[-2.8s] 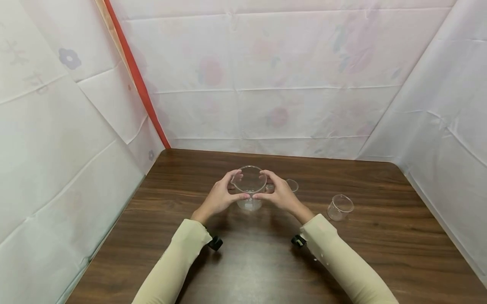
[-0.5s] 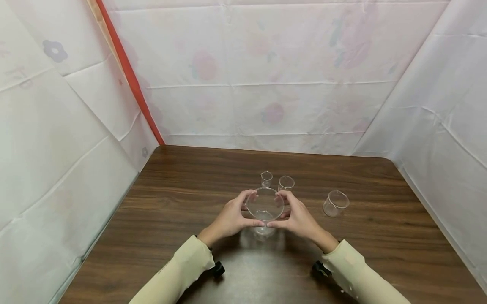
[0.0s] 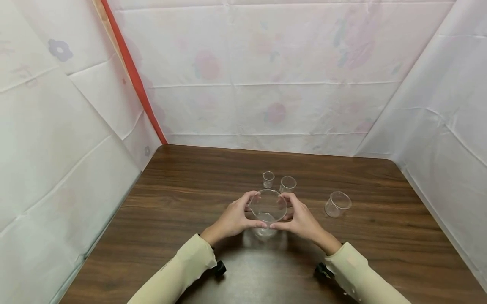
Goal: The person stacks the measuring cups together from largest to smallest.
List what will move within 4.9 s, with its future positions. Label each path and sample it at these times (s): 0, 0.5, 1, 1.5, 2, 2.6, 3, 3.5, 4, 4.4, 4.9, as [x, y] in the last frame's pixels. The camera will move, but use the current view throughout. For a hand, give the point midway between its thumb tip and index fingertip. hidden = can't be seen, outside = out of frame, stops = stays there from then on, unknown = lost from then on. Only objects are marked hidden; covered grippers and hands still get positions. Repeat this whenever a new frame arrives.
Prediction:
right hand: [268, 212] [268, 212] [268, 212] [272, 209] [278, 198] [289, 191] [297, 189] [306, 188] [314, 186] [319, 188] [327, 192]

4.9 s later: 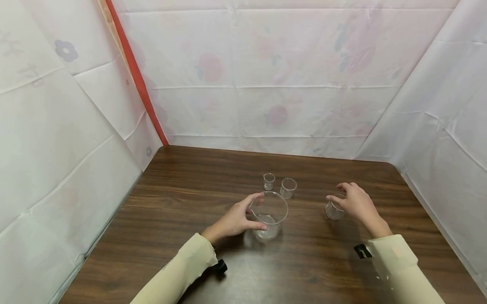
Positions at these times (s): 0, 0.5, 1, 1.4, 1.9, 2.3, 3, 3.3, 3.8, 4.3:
medium glass beaker: [337, 208] [337, 208] [337, 206] [337, 207] [336, 207] [336, 207] [341, 200] [340, 198] [336, 192] [331, 190]
right hand: [327, 194] [329, 198] [331, 200] [332, 201] [331, 201] [331, 201] [336, 194] [335, 192] [331, 187] [326, 184]

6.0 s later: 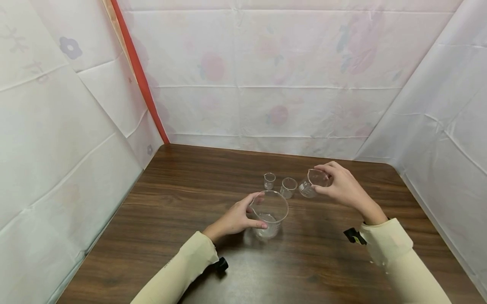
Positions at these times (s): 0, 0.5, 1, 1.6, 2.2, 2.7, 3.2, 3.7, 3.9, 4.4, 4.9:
medium glass beaker: [314, 183] [310, 183] [305, 183] [300, 182] [293, 184] [284, 187] [278, 192] [274, 196] [274, 199] [272, 203] [271, 205]
right hand: [308, 179] [304, 178] [299, 178] [294, 177] [286, 180] [278, 183] [271, 188] [266, 193] [264, 196] [263, 199] [261, 204]

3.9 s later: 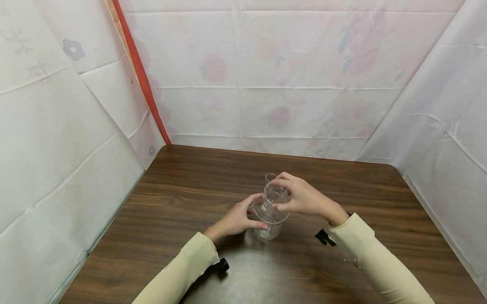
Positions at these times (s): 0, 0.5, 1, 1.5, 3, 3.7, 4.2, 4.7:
medium glass beaker: [275, 199] [273, 204] [272, 206] [271, 209] [268, 215] [269, 218] stops
right hand: [265, 197] [264, 199] [262, 204] [261, 208] [261, 212] [259, 213] [258, 217] [260, 218]

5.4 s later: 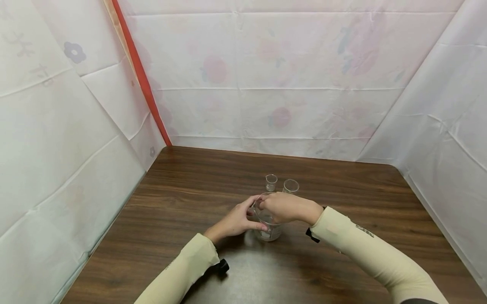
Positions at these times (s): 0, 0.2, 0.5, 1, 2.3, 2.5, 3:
right hand: [260, 218] [258, 217] [258, 216] [256, 213] [256, 198] [258, 195] [263, 185]

